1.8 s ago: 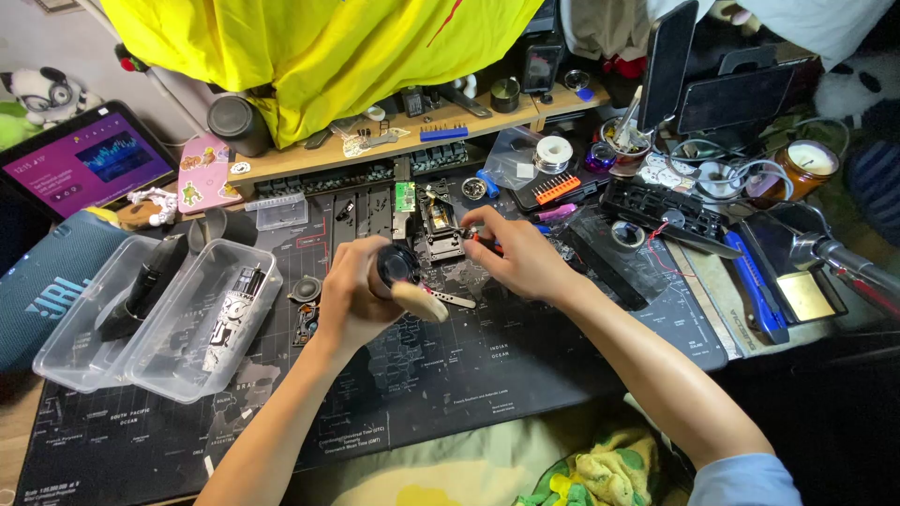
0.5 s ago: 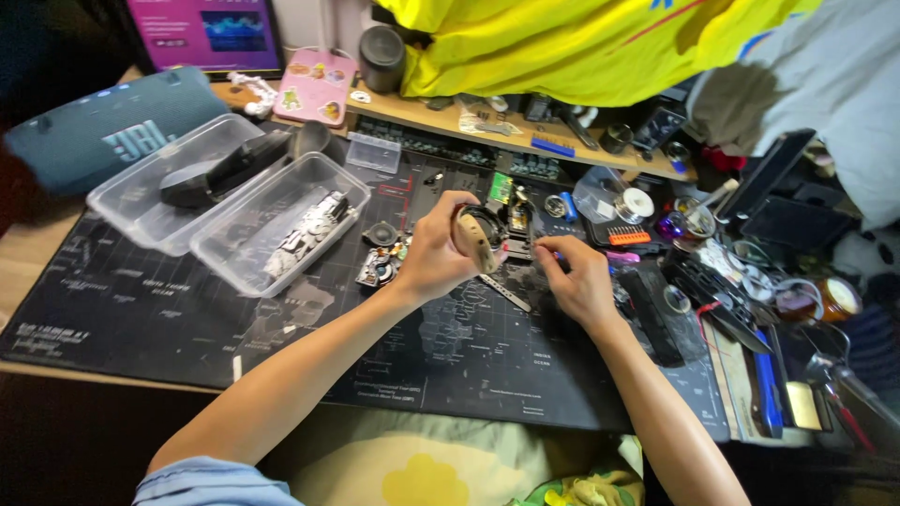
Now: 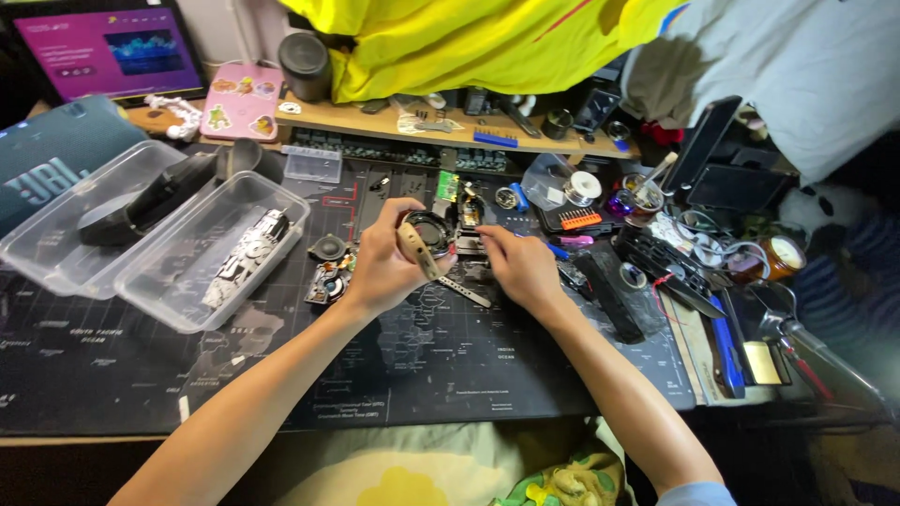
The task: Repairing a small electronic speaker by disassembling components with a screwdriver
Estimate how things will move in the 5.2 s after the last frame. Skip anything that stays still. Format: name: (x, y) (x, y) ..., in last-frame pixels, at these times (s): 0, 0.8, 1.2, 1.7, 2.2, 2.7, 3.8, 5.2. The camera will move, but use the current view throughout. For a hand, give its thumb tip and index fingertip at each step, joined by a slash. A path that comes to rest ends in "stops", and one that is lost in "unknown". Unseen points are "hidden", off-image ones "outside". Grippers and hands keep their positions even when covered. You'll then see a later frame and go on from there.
small round gold speaker with wired cap: (423, 236) (445, 267) (450, 289) (450, 255) (451, 256) (441, 264) (426, 256) (430, 268)
black and orange screwdriver: (520, 247) (535, 235) (521, 245) (516, 274) (498, 267) (500, 275) (499, 273) (494, 281)
left hand: (455, 264)/(427, 217) (465, 292)/(454, 231) (450, 284)/(454, 260) (437, 245)/(444, 241) (447, 243)/(446, 240) (431, 245)/(447, 239) (421, 264)/(446, 226) (409, 244)/(445, 240)
right hand: (487, 244)/(482, 235) (529, 237)/(523, 199) (517, 256)/(509, 224) (525, 287)/(513, 261) (512, 287)/(501, 260) (496, 276)/(491, 284) (487, 279)/(484, 268) (480, 283)/(477, 278)

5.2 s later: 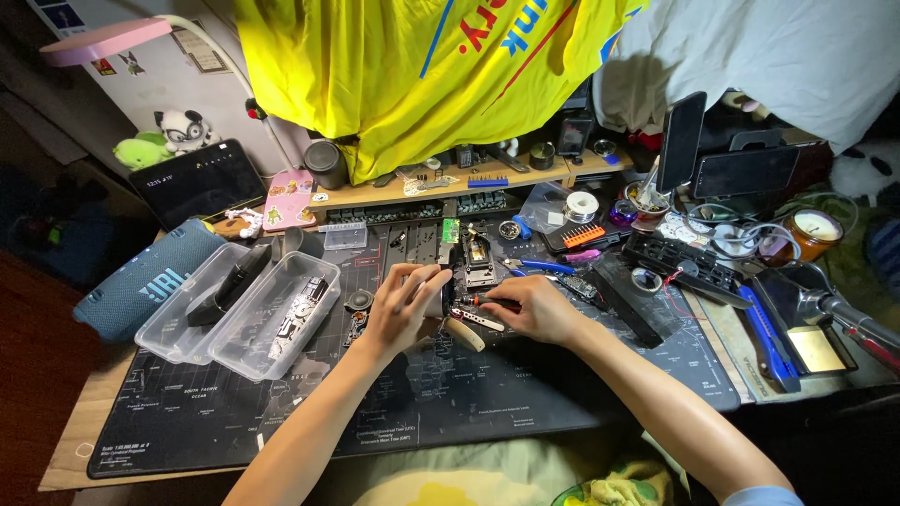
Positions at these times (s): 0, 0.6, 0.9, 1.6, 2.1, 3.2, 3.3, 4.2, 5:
left hand: (422, 283)/(449, 274) (419, 283)/(450, 273) (423, 282)/(451, 272) (427, 283)/(456, 275) (438, 298)/(448, 273) (444, 303)/(449, 271) (443, 308)/(447, 273) (443, 298)/(448, 271) (437, 283)/(457, 276)
right hand: (483, 306)/(481, 302) (483, 297)/(486, 312) (485, 296)/(486, 304) (486, 296)/(495, 313) (488, 302)/(495, 303) (491, 296)/(502, 313) (488, 301)/(499, 316) (487, 297)/(490, 294) (484, 306)/(488, 291)

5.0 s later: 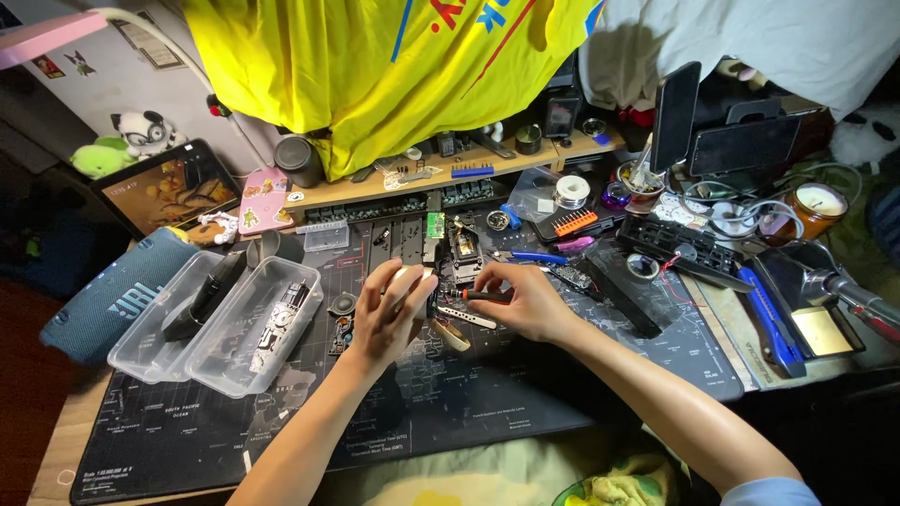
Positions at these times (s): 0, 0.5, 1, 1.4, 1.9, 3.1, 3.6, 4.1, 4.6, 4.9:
black and orange screwdriver: (484, 295) (486, 294) (483, 294) (486, 297) (486, 294) (489, 290) (469, 282) stops
left hand: (418, 285)/(438, 278) (419, 286)/(441, 279) (412, 284)/(439, 275) (407, 286)/(439, 275) (402, 287)/(440, 275) (408, 285)/(433, 268) (435, 307)/(437, 269) (446, 308)/(431, 274) (454, 318)/(437, 275) (457, 320)/(437, 270)
right hand: (469, 307)/(473, 291) (471, 295)/(477, 303) (469, 304)/(476, 291) (470, 302)/(476, 301) (469, 296)/(477, 295) (475, 298)/(483, 286) (474, 297)/(463, 297) (464, 316)/(460, 311) (465, 324)/(462, 312) (467, 327)/(465, 315)

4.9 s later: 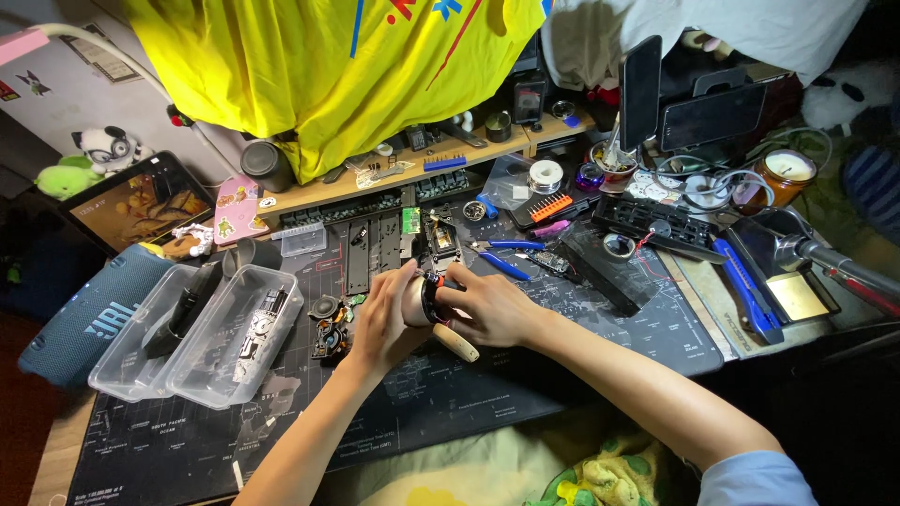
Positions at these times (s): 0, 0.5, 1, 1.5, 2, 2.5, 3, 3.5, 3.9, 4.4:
small round gold speaker with wired cap: (420, 302) (428, 304) (409, 291) (394, 274) (423, 294) (433, 304) stops
black and orange screwdriver: (444, 281) (450, 266) (469, 265) (486, 240) (513, 194) (473, 235) (470, 241) stops
left hand: (438, 315)/(412, 266) (447, 322)/(412, 254) (414, 289)/(404, 257) (412, 308)/(380, 244) (454, 322)/(424, 268) (461, 328)/(428, 280) stops
right hand: (448, 321)/(445, 309) (446, 307)/(459, 305) (463, 280)/(451, 251) (479, 251)/(472, 234) (518, 209)/(533, 164) (470, 249)/(486, 202) (467, 254)/(479, 219) (467, 253)/(479, 220) (467, 254)/(490, 229) (471, 241)/(468, 220)

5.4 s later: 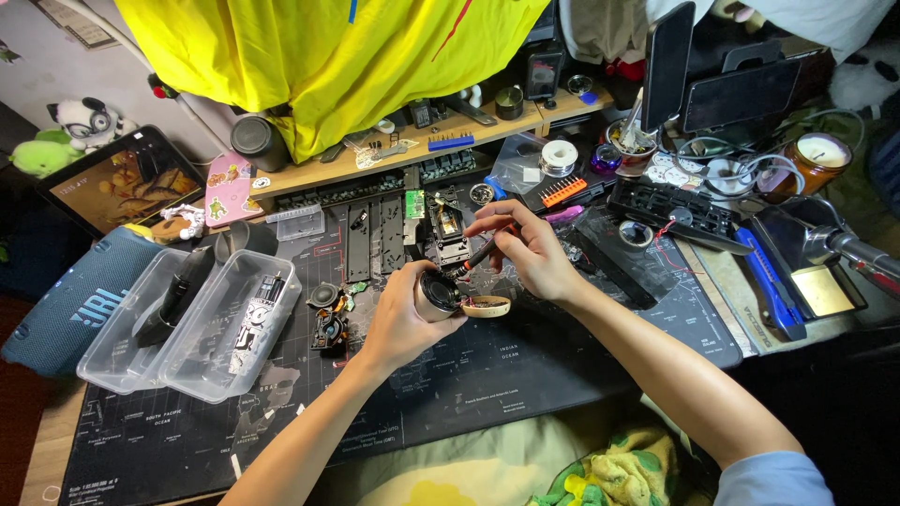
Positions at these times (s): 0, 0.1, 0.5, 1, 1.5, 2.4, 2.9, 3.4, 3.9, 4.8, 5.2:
small round gold speaker with wired cap: (437, 295) (437, 295) (431, 290) (413, 276) (421, 277) (424, 286) (425, 287) (427, 288) (420, 285) (425, 285) (404, 273)
black and orange screwdriver: (481, 253) (480, 254) (512, 221) (497, 278) stops
blue-handled flush cutters: (507, 243) (507, 243) (507, 243) (507, 243) (499, 219) (467, 255) (468, 255) (468, 259) (460, 261) (459, 262) (494, 233)
left hand: (463, 323)/(435, 269) (463, 324)/(434, 271) (464, 314)/(432, 264) (446, 301)/(418, 254) (451, 308)/(426, 255) (457, 302)/(416, 259) (458, 299)/(415, 262) (455, 310)/(418, 261) (454, 300)/(412, 259) (458, 298)/(412, 259) (439, 287)/(391, 252)
right hand: (495, 233)/(477, 216) (489, 228)/(476, 217) (534, 190)/(528, 177) (484, 244)/(479, 225) (498, 228)/(494, 205) (480, 257)/(494, 254) (449, 276)/(476, 274) (451, 272)/(481, 271) (446, 278)/(474, 277) (448, 275)/(477, 276) (480, 239)/(501, 252)

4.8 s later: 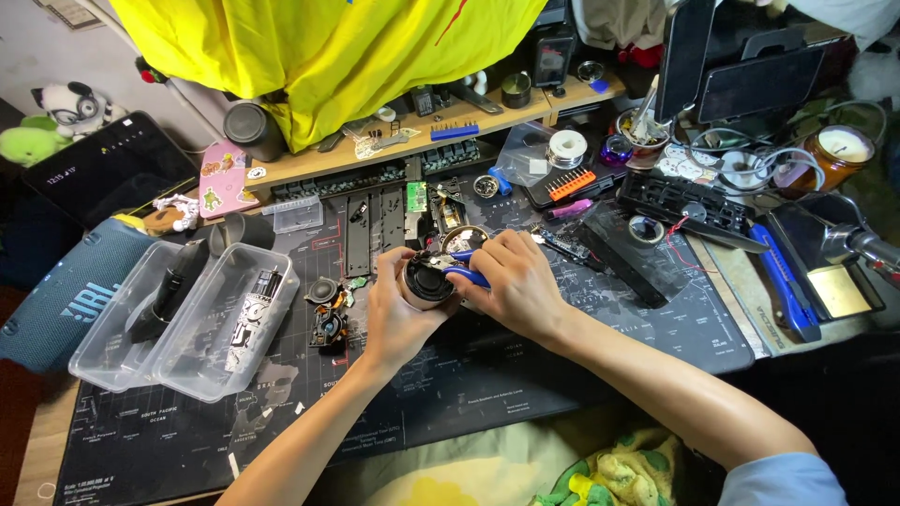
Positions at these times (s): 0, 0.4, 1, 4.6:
small round gold speaker with wired cap: (426, 282) (405, 269) (454, 327) (448, 330)
blue-handled flush cutters: (464, 266) (502, 234) (515, 222) (517, 233)
left hand: (461, 296)/(414, 256) (441, 284)/(391, 247) (472, 366)/(467, 297) outside
right hand: (451, 273)/(480, 274) (484, 236)/(506, 249) (494, 221)/(520, 233) (489, 287)/(483, 249)

